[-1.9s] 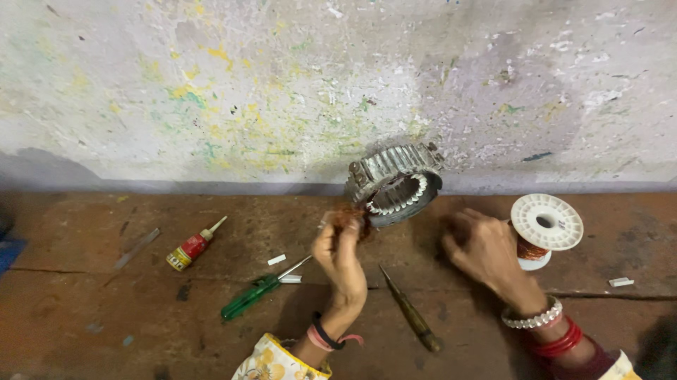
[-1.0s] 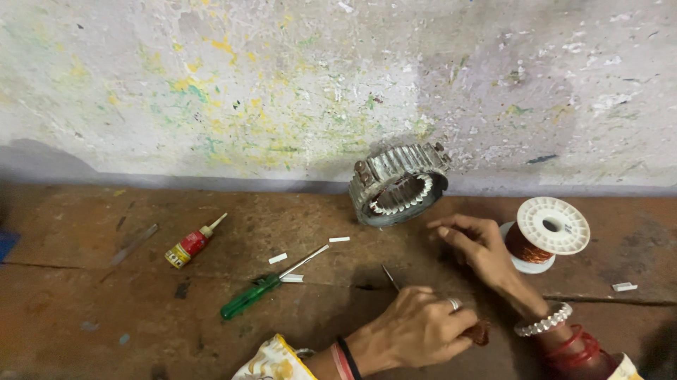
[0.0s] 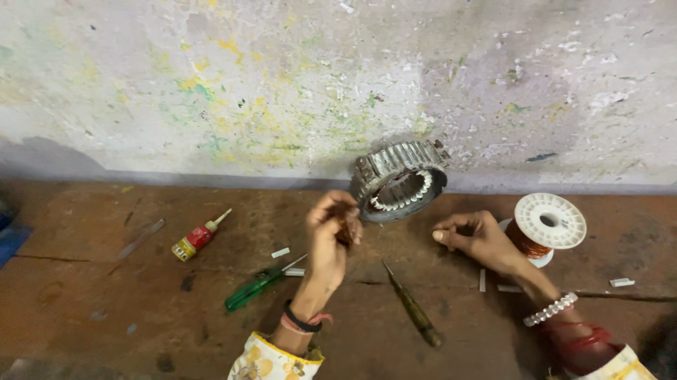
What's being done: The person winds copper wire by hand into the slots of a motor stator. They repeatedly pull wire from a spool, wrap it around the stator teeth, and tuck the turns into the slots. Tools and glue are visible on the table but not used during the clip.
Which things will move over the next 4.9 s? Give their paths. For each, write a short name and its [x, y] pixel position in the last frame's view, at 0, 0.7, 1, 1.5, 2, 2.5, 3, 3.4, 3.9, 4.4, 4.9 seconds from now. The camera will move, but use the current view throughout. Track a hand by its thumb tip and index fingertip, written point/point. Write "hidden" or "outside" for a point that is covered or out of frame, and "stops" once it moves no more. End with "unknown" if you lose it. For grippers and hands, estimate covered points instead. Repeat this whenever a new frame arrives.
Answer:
bundle of copper wire: [345, 225] [310, 216] [329, 218] [341, 220] [396, 240] [464, 231] [481, 226] [493, 205] [502, 206] [468, 223] [461, 216]
white spool of copper wire: [541, 232] [541, 230] [560, 230] stops
left hand: [348, 213]/[353, 202] [306, 200]/[320, 205] [325, 203]/[333, 201] [339, 204]/[348, 205] [407, 242]/[400, 233] [419, 284]/[416, 261] [427, 270]/[425, 204] [360, 242]/[360, 253] [274, 222]/[273, 241] [414, 267]/[403, 210] [408, 255]/[413, 254]
right hand: [437, 236]/[433, 235] [455, 228]/[446, 212] [474, 218]/[461, 208] [470, 212]/[464, 202] [413, 249]/[417, 231] [477, 231]/[462, 228] [485, 218]/[480, 222] [495, 201]/[484, 203] [504, 202]/[492, 205] [477, 218]/[467, 218] [467, 214]/[456, 208]

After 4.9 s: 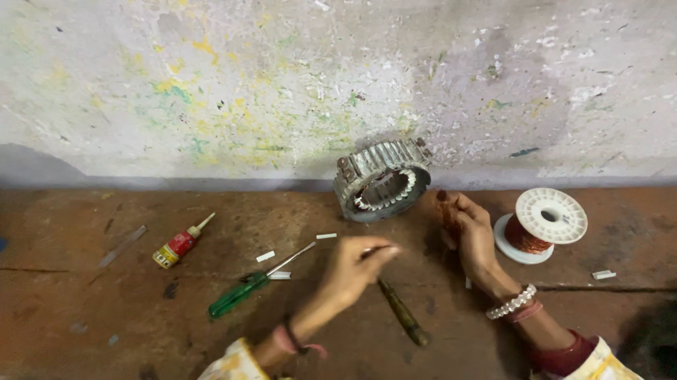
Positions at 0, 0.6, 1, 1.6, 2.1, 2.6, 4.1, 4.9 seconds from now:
bundle of copper wire: [446, 213] [464, 199] [448, 204] [428, 215] [432, 213] [424, 216] [409, 222] [422, 215]
left hand: [393, 255]/[399, 254] [240, 256]/[236, 261] [199, 265]/[201, 235] [406, 242]/[403, 222] [289, 240]/[272, 245] [406, 242]/[393, 214] [398, 230]/[387, 190] [404, 254]/[393, 215]
right hand: [452, 211]/[441, 205] [466, 202]/[458, 195] [454, 204]/[444, 201] [436, 213]/[426, 211] [438, 212]/[432, 210] [433, 214]/[424, 210] [415, 231]/[411, 227] [432, 220]/[424, 225]

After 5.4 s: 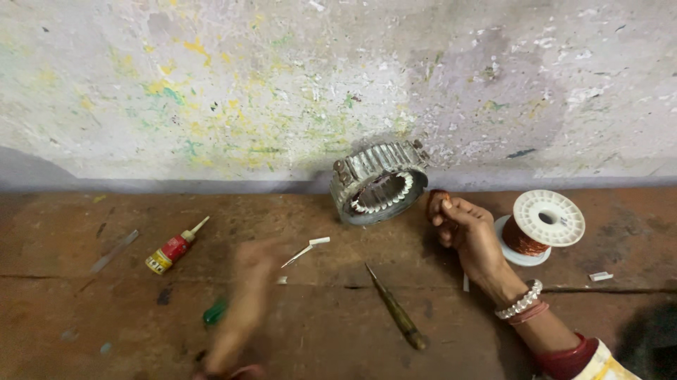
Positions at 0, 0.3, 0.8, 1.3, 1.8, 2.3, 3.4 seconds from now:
bundle of copper wire: [437, 205] [445, 198] [424, 215] [419, 217] [439, 206] stops
left hand: [269, 260]/[282, 247] [104, 338]/[89, 317] [196, 320]/[231, 279] [402, 250]/[392, 221] [116, 316]/[108, 311] [220, 316]/[182, 273] [315, 240]/[299, 215]
right hand: [447, 203]/[440, 213] [457, 197]/[447, 205] [425, 220]/[424, 230] [422, 226]/[419, 233] [440, 209]/[437, 219] [434, 216]/[435, 226] [435, 212]/[432, 221]

